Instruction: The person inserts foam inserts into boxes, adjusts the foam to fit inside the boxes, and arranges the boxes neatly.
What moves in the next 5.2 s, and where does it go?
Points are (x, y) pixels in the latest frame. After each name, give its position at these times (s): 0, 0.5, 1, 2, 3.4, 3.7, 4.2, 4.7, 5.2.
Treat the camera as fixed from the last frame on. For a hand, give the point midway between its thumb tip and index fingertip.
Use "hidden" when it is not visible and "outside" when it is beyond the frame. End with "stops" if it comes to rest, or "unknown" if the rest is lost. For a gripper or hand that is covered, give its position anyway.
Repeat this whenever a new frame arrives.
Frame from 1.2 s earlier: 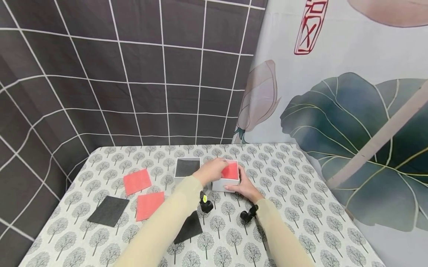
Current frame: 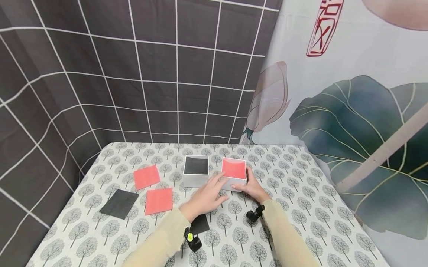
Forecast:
red square foam insert: (159, 201) (159, 201) (159, 201) (161, 199) (173, 199) (182, 200) (197, 198) (208, 197) (220, 191)
left hand: (231, 188) (215, 200) (185, 198) (165, 200) (176, 202) (185, 202) (200, 202) (211, 200) (224, 194)

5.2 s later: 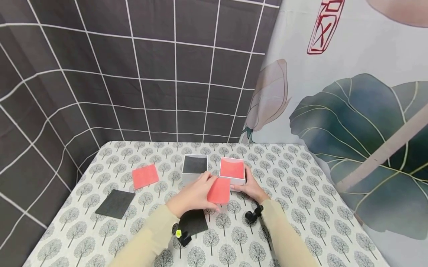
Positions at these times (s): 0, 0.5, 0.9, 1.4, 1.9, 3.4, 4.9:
red square foam insert: (219, 191) (229, 179) (233, 171) (235, 168) (237, 169) (239, 168) (236, 169)
left hand: (223, 194) (230, 183) (235, 174) (239, 171) (241, 170) (242, 165) (226, 175)

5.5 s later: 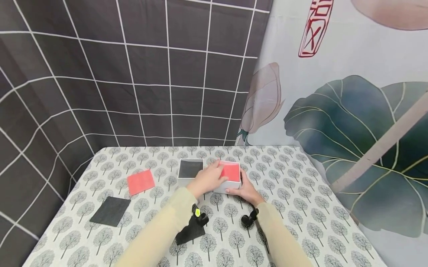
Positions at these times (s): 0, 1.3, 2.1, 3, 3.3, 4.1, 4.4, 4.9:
red square foam insert: (141, 182) (141, 182) (146, 179) (147, 180) (147, 180) (154, 182) (160, 189) (172, 204)
left hand: (228, 172) (188, 191) (155, 181) (146, 180) (146, 181) (156, 182) (161, 190) (175, 206)

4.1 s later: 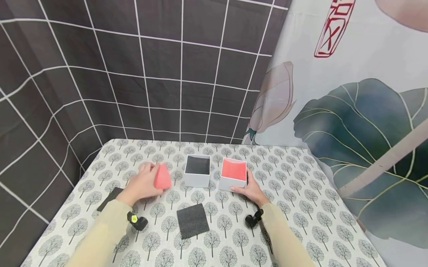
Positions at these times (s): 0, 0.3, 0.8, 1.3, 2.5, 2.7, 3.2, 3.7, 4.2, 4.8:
red square foam insert: (162, 177) (167, 184) (179, 200) (193, 207) (231, 185) (235, 177) (238, 171) (239, 169) stops
left hand: (163, 177) (168, 185) (181, 201) (195, 207) (234, 185) (238, 179) (242, 172) stops

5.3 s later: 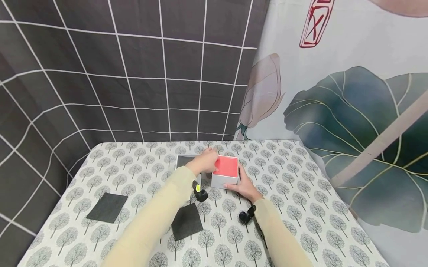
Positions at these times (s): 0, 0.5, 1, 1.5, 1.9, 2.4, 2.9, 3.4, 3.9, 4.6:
black square foam insert: (187, 222) (187, 222) (187, 222) (187, 222) (187, 222) (187, 222) (185, 222) (184, 225) (181, 224) (174, 215)
left hand: (222, 167) (218, 171) (223, 164) (216, 176) (207, 204) (189, 217) (185, 223) (186, 225) (183, 224) (176, 214)
right hand: (232, 173) (232, 173) (233, 174) (240, 173) (246, 169) (211, 175) (200, 173) (198, 172) stops

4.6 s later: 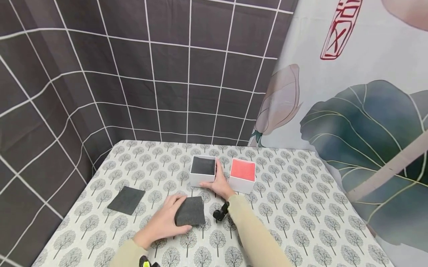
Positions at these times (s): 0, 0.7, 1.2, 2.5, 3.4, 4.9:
black square foam insert: (190, 212) (186, 192) (191, 180) (202, 164) (205, 163) (207, 167)
left hand: (191, 212) (187, 193) (191, 181) (202, 164) (205, 164) (211, 171)

